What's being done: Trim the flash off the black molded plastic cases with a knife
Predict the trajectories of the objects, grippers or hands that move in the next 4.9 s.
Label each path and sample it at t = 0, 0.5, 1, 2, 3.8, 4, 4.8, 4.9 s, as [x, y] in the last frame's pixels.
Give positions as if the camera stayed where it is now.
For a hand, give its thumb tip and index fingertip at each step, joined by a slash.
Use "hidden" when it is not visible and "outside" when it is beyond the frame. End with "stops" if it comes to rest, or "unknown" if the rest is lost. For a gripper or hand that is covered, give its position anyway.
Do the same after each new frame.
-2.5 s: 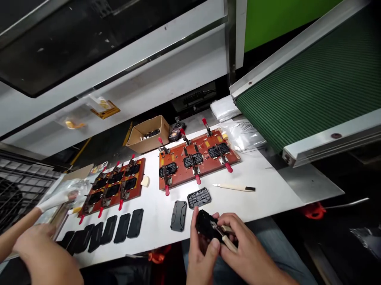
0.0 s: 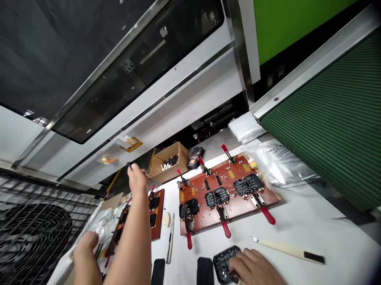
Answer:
black molded plastic case: [226, 264] [234, 273] outside outside [136, 168] [170, 216] outside outside
black molded plastic case: [130, 165] [193, 280] [198, 266] stops
cream-handled flush cutters: hidden [256, 275] outside outside [330, 228] stops
cream-handled trimming knife: [287, 249] [287, 249] [287, 249] [287, 249] hidden outside outside outside
left hand: [138, 163]/[141, 165] outside/[180, 278] outside outside [133, 159]/[135, 159] [175, 219]/[168, 207] outside outside
right hand: [249, 276]/[235, 271] [246, 280]/[248, 268] unknown

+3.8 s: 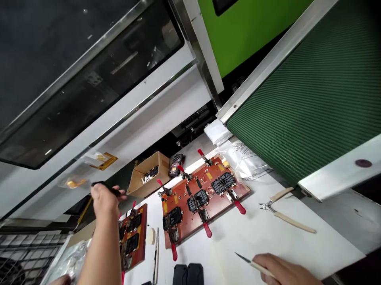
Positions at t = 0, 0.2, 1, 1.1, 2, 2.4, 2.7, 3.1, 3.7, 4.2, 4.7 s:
black molded plastic case: [107, 190] [148, 235] outside outside outside outside outside outside outside outside outside
left hand: [102, 180]/[106, 179] [152, 236]/[145, 225] outside outside outside outside outside outside outside outside outside

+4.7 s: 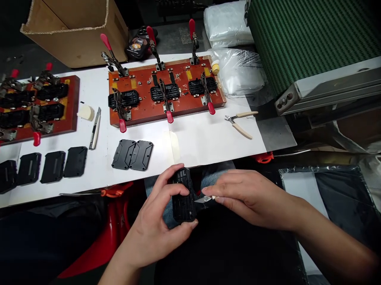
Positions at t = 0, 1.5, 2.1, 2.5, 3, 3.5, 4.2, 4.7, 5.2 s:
black molded plastic case: [183, 198] [174, 199] [170, 192] [181, 199] [182, 203] [186, 209] [206, 147] [217, 138] [217, 138]
black molded plastic case: [141, 155] [141, 155] [141, 155] [141, 155] [141, 155] [141, 155] [141, 155] [165, 155] [181, 188]
cream-handled trimming knife: [211, 197] [208, 186] [204, 211] [205, 182] [203, 180] [214, 188] [225, 152] [233, 151] [200, 198]
left hand: [188, 216]/[187, 196] [177, 222]/[179, 198] [175, 208]/[176, 198] [185, 213]/[189, 196] [184, 218]/[192, 202] [190, 228]/[198, 206] [160, 174]/[151, 155] [165, 164]/[160, 144] [179, 202]/[184, 172]
right hand: [220, 199]/[201, 195] [215, 189]/[194, 178] [212, 213]/[187, 208] [208, 185]/[193, 179] [212, 184]/[194, 176] [207, 190]/[194, 192] [214, 155]/[219, 165] [229, 155]/[221, 148] [209, 201]/[191, 195]

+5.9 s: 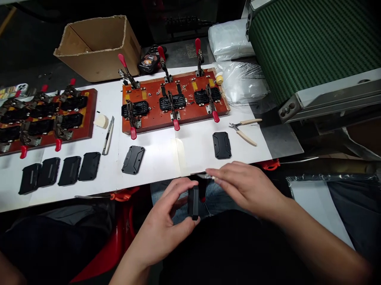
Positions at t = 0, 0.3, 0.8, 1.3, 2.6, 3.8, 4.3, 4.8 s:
black molded plastic case: [193, 202] [189, 194] [194, 193] [190, 194] [190, 207] [180, 202] [182, 205] [184, 206]
cream-handled trimming knife: [211, 177] [219, 192] [216, 187] [210, 203] [215, 186] [209, 199] [209, 192] [212, 191]
left hand: [195, 215]/[199, 186] [194, 203]/[179, 169] [198, 204]/[197, 176] [193, 205]/[194, 177] [200, 242]/[190, 211] [184, 219]/[185, 203] [185, 223]/[189, 205] [187, 224]/[190, 205]
right hand: [219, 181]/[205, 174] [204, 218]/[204, 194] [215, 195]/[201, 183] [217, 204]/[200, 197] [216, 193]/[202, 176] [215, 200]/[200, 195] [215, 192]/[201, 188] [218, 192]/[204, 187]

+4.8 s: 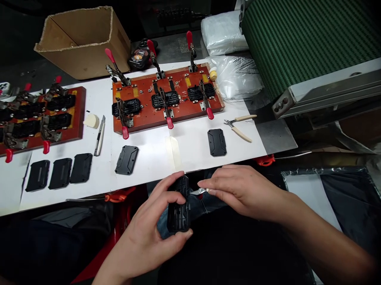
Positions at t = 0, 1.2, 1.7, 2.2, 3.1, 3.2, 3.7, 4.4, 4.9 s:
black molded plastic case: [179, 205] [169, 200] [166, 198] [176, 207] [184, 212] [185, 212] [185, 207] [201, 139] [200, 146]
cream-handled trimming knife: [205, 190] [198, 201] [204, 212] [213, 189] [208, 188] [214, 181] [229, 170] [236, 171] [213, 177]
left hand: [182, 223]/[184, 205] [177, 217]/[176, 203] [175, 212]/[174, 200] [184, 222]/[186, 207] [191, 225]/[193, 209] [191, 228]/[195, 209] [195, 234]/[195, 206] [194, 141]/[186, 159] [133, 169]/[124, 153]
right hand: [211, 190]/[198, 186] [208, 205]/[185, 197] [199, 223]/[185, 213] [202, 193]/[205, 199] [212, 190]/[197, 173] [211, 187]/[200, 170] [215, 174]/[216, 180] [229, 168]/[224, 176] [214, 178]/[205, 178]

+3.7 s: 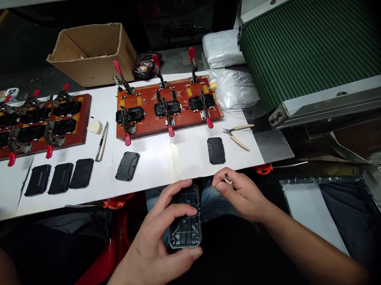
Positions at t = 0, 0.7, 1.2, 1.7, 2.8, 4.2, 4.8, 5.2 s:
black molded plastic case: [185, 217] [201, 148] [201, 154] stops
black molded plastic case: [127, 166] [127, 166] [128, 170] [183, 202] [193, 216] [189, 202] [197, 215] [190, 207]
cream-handled trimming knife: [228, 180] [235, 180] [213, 186] [202, 218] [211, 194] [210, 211] [213, 184] [211, 211]
left hand: [194, 245]/[195, 216] [195, 149]/[186, 167] [135, 176]/[126, 160] [180, 218]/[189, 188] [190, 229]/[201, 199] [198, 210]/[197, 188] [205, 219]/[205, 197] [200, 219]/[190, 192]
right hand: [215, 184]/[215, 190] [228, 177]/[223, 185] [214, 187]/[204, 187] [205, 222]/[192, 213] [194, 227]/[203, 201] [215, 216]/[199, 204] [217, 186]/[206, 180] [202, 226]/[198, 211]

